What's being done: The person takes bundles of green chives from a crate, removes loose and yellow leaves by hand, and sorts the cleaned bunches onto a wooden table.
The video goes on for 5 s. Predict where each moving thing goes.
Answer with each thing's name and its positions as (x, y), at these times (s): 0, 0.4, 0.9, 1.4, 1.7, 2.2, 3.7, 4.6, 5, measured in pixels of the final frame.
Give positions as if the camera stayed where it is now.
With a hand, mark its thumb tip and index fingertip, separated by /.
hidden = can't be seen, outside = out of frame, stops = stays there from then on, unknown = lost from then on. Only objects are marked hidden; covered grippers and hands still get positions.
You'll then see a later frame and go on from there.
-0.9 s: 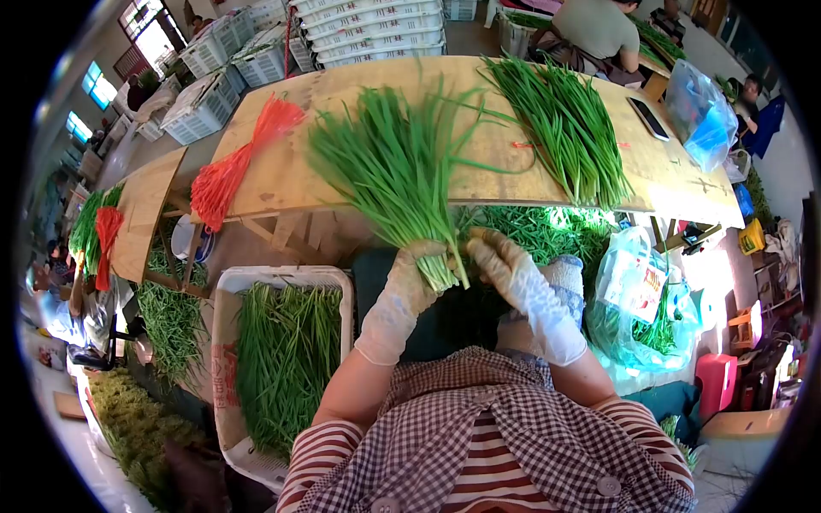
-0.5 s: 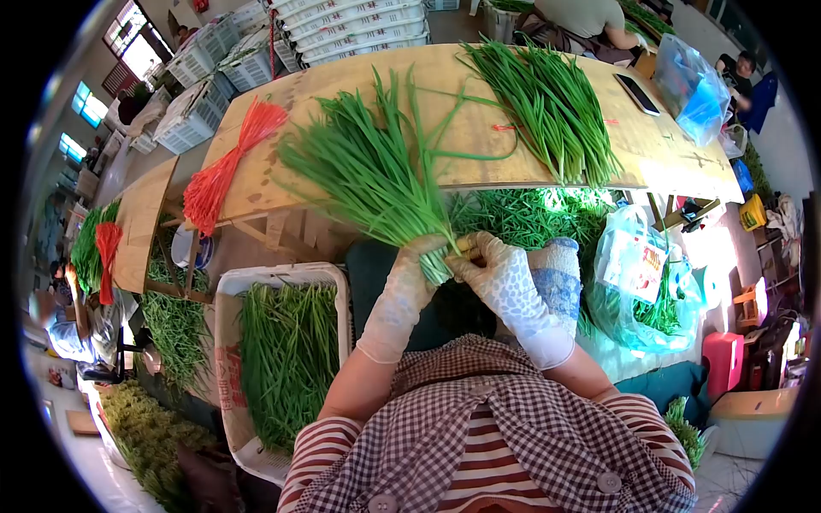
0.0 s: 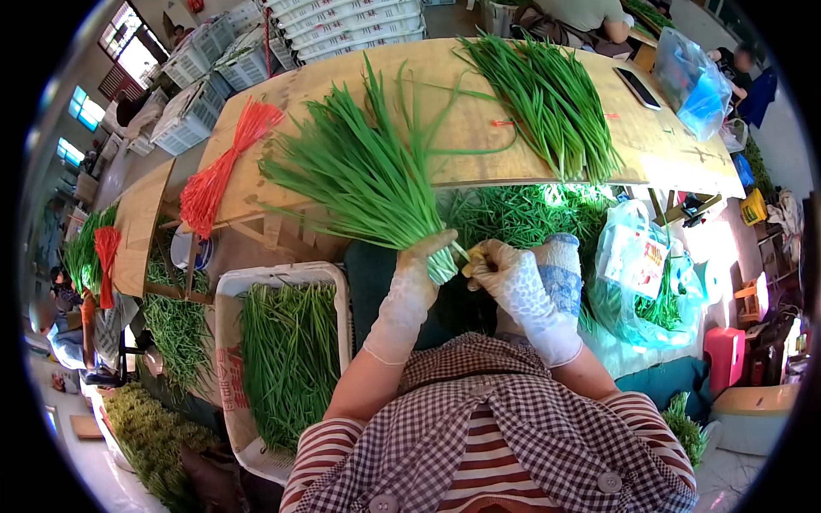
large bunch of green chives: (375, 180) (372, 179) (367, 181) (369, 188) (341, 209) (348, 200) (769, 273) (533, 92) (531, 95)
left hand: (443, 233)/(442, 227) (446, 226)/(443, 221) (440, 225)/(441, 222) (436, 248)/(443, 235) (417, 272)/(418, 256) (428, 313)/(424, 280) (655, 278)/(676, 199) (377, 326)/(349, 296) (295, 335)/(289, 333)
right hand: (475, 264)/(475, 257) (463, 254)/(467, 237) (518, 243)/(517, 232) (444, 247)/(466, 204) (426, 296)/(444, 245) (454, 296)/(450, 270) (729, 251)/(737, 213) (554, 101)/(582, 67) (336, 294)/(322, 264)

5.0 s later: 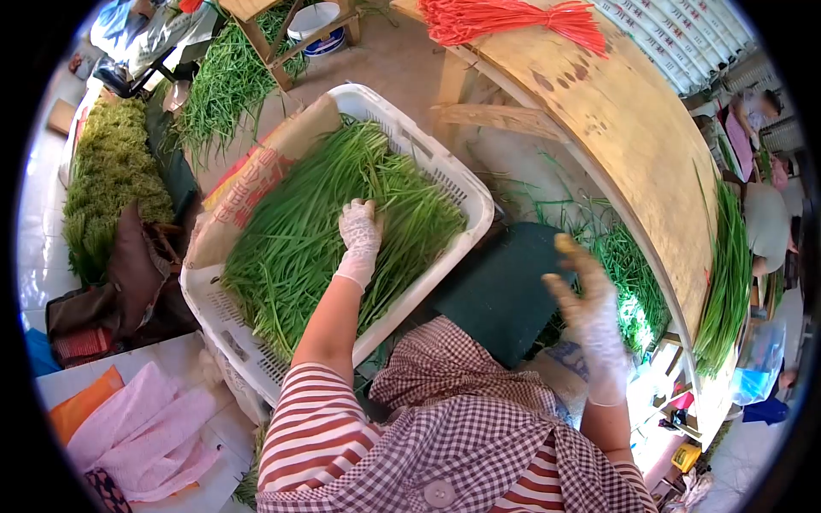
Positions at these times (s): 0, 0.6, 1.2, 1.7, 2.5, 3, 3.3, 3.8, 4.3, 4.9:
small bunch of green chives: hidden hidden (417, 282) (428, 280) (413, 279) (451, 279) (413, 313) (440, 334) (420, 310) (428, 285)
loose chive leaf: hidden hidden hidden hidden (416, 209) (482, 148) (643, 252) hidden hidden hidden
thick handful of green chives: hidden hidden hidden hidden hidden hidden hidden (394, 238) (369, 232) (382, 233)
left hand: (379, 216)/(374, 208) (407, 192)/(405, 182) (406, 221)/(405, 206) (416, 228)/(411, 215) (409, 226)/(412, 216) (430, 174)/(438, 139) (603, 309)/(619, 252) (426, 261)/(403, 221) (348, 241)/(339, 229) (371, 242)/(352, 207)
right hand: (554, 279)/(570, 240) (437, 229)/(429, 231) (424, 234)/(412, 233) (439, 216)/(446, 211) (419, 242)/(420, 237) (490, 231)/(470, 232) (452, 245)/(438, 248) (472, 261)/(447, 279) (462, 234)/(440, 238) (388, 219)/(404, 205)

